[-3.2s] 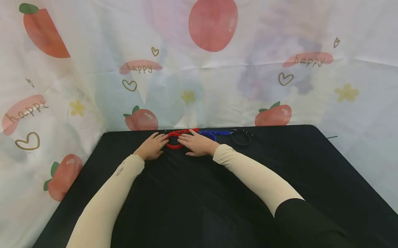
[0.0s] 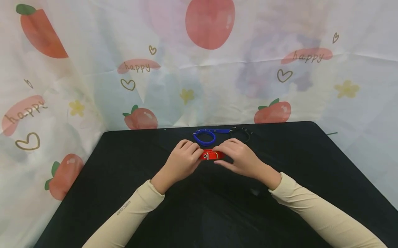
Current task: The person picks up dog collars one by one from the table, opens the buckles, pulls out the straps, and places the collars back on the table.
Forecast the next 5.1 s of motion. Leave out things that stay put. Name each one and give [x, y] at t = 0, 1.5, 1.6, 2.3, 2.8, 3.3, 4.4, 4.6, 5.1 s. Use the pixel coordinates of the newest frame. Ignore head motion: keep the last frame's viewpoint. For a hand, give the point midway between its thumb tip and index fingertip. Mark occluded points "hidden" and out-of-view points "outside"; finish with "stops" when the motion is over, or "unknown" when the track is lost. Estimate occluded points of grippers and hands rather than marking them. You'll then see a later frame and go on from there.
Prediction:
red dog collar: [210, 155] [211, 158] [212, 157] [212, 159] [215, 161] [215, 164] [217, 161] stops
left hand: [209, 154] [217, 158] [217, 157] [216, 158] [217, 158] [216, 162] stops

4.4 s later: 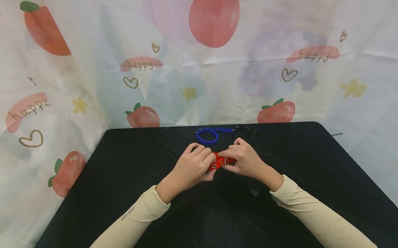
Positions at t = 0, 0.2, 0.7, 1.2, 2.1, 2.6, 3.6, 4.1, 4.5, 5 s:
red dog collar: [220, 161] [222, 159] [222, 161] [222, 160] [227, 158] [220, 160] [215, 160] stops
left hand: [219, 162] [219, 161] [219, 163] [217, 164] [200, 159] [224, 161] [221, 159] stops

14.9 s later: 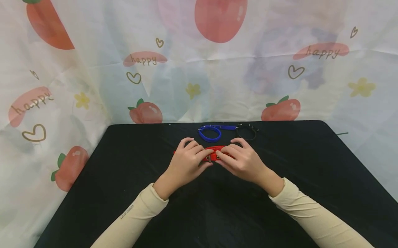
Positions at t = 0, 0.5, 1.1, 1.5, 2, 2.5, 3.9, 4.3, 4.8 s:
red dog collar: [214, 153] [214, 152] [214, 154] [213, 157] [214, 154] [216, 163] [217, 164] [216, 160] [217, 163]

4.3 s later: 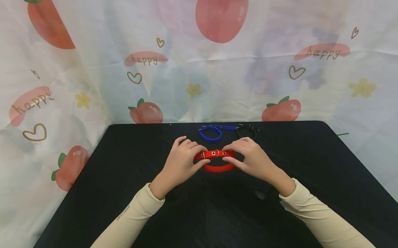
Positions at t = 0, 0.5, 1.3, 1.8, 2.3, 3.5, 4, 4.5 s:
left hand: [215, 157] [219, 162] [213, 157] [217, 161] [214, 158] [218, 160] [218, 163] [219, 166]
right hand: [229, 156] [224, 161] [226, 161] [225, 162] [228, 159] [225, 159] [223, 164] [226, 167]

